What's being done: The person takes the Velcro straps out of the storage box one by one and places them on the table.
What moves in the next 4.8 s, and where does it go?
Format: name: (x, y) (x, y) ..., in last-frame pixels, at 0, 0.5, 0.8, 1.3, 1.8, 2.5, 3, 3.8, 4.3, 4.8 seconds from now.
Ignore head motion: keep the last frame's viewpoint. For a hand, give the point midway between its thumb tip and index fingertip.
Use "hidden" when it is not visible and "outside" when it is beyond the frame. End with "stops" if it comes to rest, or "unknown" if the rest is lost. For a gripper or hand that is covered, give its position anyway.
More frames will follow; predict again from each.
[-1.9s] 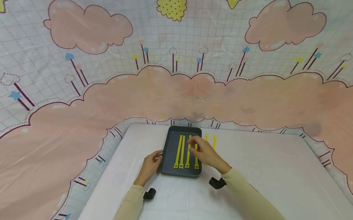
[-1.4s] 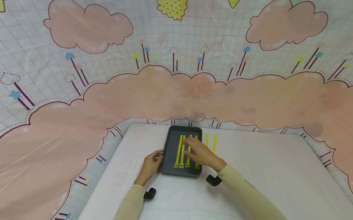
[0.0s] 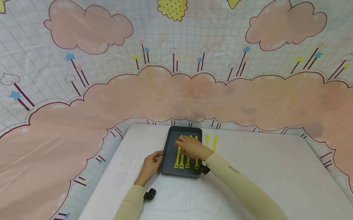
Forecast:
yellow Velcro strap: (179, 152) (179, 152) (179, 152) (179, 152) (178, 152) (177, 153) (177, 152) (174, 150) (176, 146) (181, 144)
right hand: (174, 150) (174, 149) (173, 151) (171, 151) (172, 151) (168, 153) (168, 153) (169, 148) (171, 145) (172, 144)

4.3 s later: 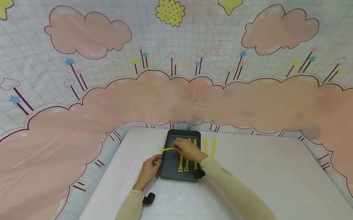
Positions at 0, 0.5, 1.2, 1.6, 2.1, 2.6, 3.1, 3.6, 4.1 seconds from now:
yellow Velcro strap: (175, 149) (179, 147) (184, 148) (189, 147) (190, 147) (199, 148) (210, 150) (217, 152) (221, 152)
right hand: (170, 148) (171, 147) (178, 141) (183, 139) (187, 140) (196, 141) (207, 143) (215, 145) (218, 146)

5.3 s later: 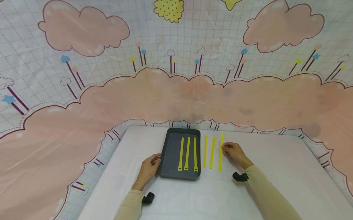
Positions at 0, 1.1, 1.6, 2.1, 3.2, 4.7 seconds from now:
right hand: (219, 147) (218, 148) (220, 147) (220, 146) (215, 148) (196, 147)

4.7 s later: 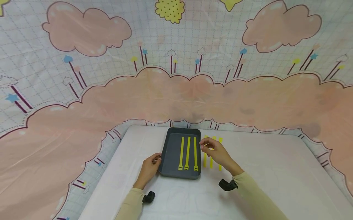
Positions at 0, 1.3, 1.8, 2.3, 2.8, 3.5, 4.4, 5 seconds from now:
right hand: (196, 146) (178, 151) (176, 152) (176, 153) (175, 153) (175, 152) (174, 154) (170, 153)

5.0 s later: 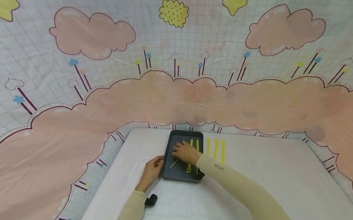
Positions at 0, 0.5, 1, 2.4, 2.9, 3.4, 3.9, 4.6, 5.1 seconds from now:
yellow Velcro strap: (179, 156) (179, 151) (182, 148) (186, 150) (194, 150) (201, 152) (207, 154) (221, 158) (228, 157)
right hand: (173, 155) (175, 149) (174, 148) (181, 144) (189, 144) (197, 145) (203, 147) (217, 151) (224, 150)

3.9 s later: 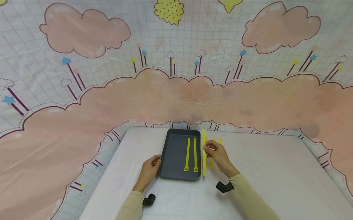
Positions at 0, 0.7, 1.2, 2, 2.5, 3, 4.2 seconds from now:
yellow Velcro strap: (204, 153) (218, 157) (225, 156) (229, 155) stops
right hand: (200, 146) (214, 150) (221, 149) (226, 147) stops

